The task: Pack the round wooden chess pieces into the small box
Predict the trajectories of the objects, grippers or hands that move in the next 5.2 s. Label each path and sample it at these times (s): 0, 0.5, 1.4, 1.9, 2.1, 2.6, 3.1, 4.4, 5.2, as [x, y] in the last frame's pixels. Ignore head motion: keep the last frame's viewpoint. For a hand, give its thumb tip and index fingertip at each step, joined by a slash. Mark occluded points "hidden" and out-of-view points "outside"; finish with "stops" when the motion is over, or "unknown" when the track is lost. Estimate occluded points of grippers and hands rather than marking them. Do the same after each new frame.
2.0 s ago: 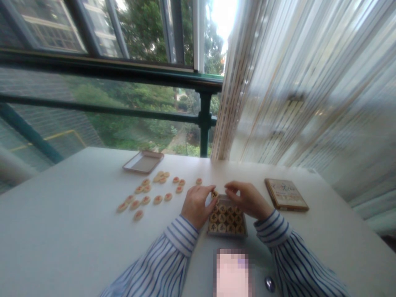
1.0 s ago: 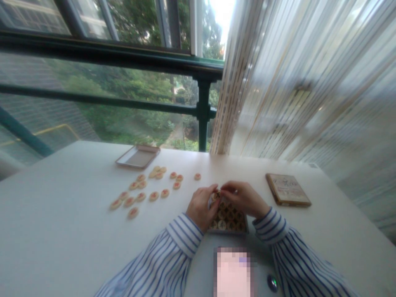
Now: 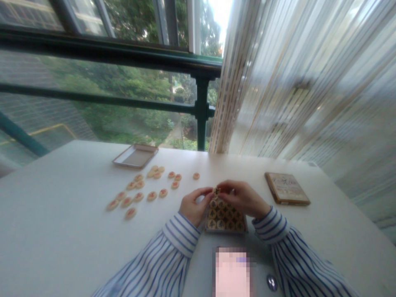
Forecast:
round wooden chess piece with dark character: [217, 191] [217, 191] [223, 194] stops
right hand: [220, 196]/[216, 191] [219, 198]/[217, 192] [224, 198]/[226, 197] [224, 197]/[228, 198] [225, 197]/[228, 198] [225, 197]/[228, 199] [226, 198]/[229, 200] [228, 198]/[228, 202] [229, 199]/[227, 202]

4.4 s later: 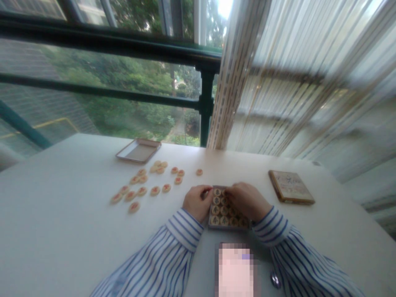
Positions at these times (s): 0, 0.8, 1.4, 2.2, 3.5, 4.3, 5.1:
left hand: [213, 191]/[213, 190] [213, 192]/[213, 190] [213, 191]/[213, 190] [214, 193]/[213, 189] [189, 186]/[190, 181] [147, 160]/[150, 158] [147, 158]/[152, 155]
right hand: [231, 195]/[231, 198] [232, 196]/[230, 199] [233, 194]/[230, 196] [243, 189]/[245, 194] [224, 183]/[224, 183] [181, 166]/[179, 165] [166, 168]/[164, 164]

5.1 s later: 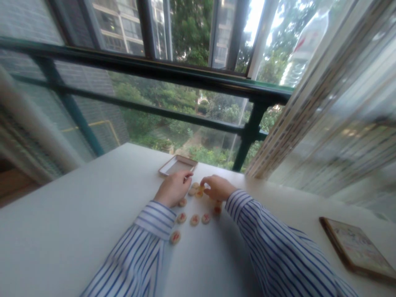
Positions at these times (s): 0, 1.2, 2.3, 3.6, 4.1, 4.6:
round wooden chess piece with red character: [192, 191] hidden [198, 191] [192, 203] stops
left hand: [191, 179]/[194, 175] [201, 182]/[202, 175] [201, 191]/[201, 188] [193, 190]/[193, 185] [196, 192]/[194, 192] [191, 180]/[192, 176]
right hand: [205, 190]/[202, 185] [207, 179]/[205, 181] [209, 179]/[206, 184] [209, 185]/[205, 186] stops

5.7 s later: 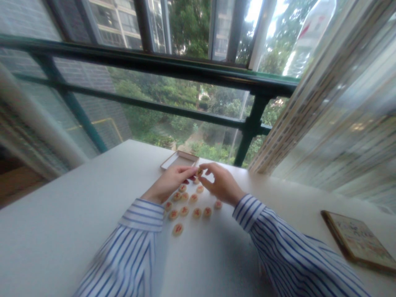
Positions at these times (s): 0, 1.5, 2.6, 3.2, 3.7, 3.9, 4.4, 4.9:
round wooden chess piece with dark character: [198, 172] [230, 187] [285, 227] [278, 232] stops
left hand: [197, 170]/[201, 175] [225, 191]/[229, 187] [288, 230]/[287, 230] [277, 235]/[276, 227] [273, 235]/[273, 225] [275, 237]/[275, 225] [279, 241]/[278, 227] [275, 235]/[270, 222]
right hand: [202, 179]/[199, 169] [234, 197]/[232, 188] [288, 239]/[287, 227] [283, 246]/[282, 236] [282, 242]/[286, 237] [284, 238]/[288, 238] [286, 235]/[286, 239] [285, 245]/[276, 230]

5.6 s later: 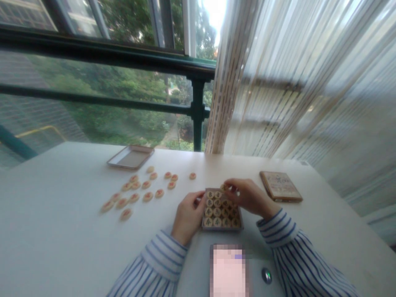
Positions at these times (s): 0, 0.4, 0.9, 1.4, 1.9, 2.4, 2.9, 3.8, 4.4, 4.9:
right hand: [227, 194]/[224, 189] [228, 197]/[228, 195] [229, 196]/[230, 197] stops

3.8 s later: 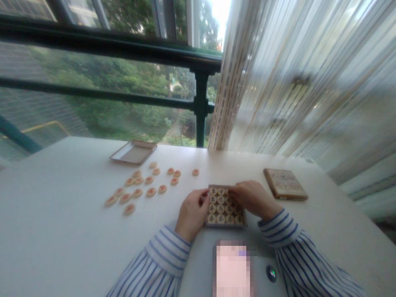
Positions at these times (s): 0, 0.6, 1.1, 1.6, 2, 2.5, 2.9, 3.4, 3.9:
left hand: [210, 196]/[211, 191] [211, 196]/[212, 191] [210, 197]/[211, 191] [210, 196]/[211, 191] [211, 196]/[211, 192] [211, 196]/[211, 191] [211, 197]/[212, 192] [209, 195]/[209, 189] [187, 189]/[189, 184]
right hand: [232, 193]/[235, 196] [232, 194]/[232, 195] [233, 195]/[234, 197] [234, 195]/[233, 197] [236, 193]/[235, 195] [241, 188]/[243, 193] [241, 188]/[243, 193] [239, 187]/[238, 188] [229, 188]/[224, 185]

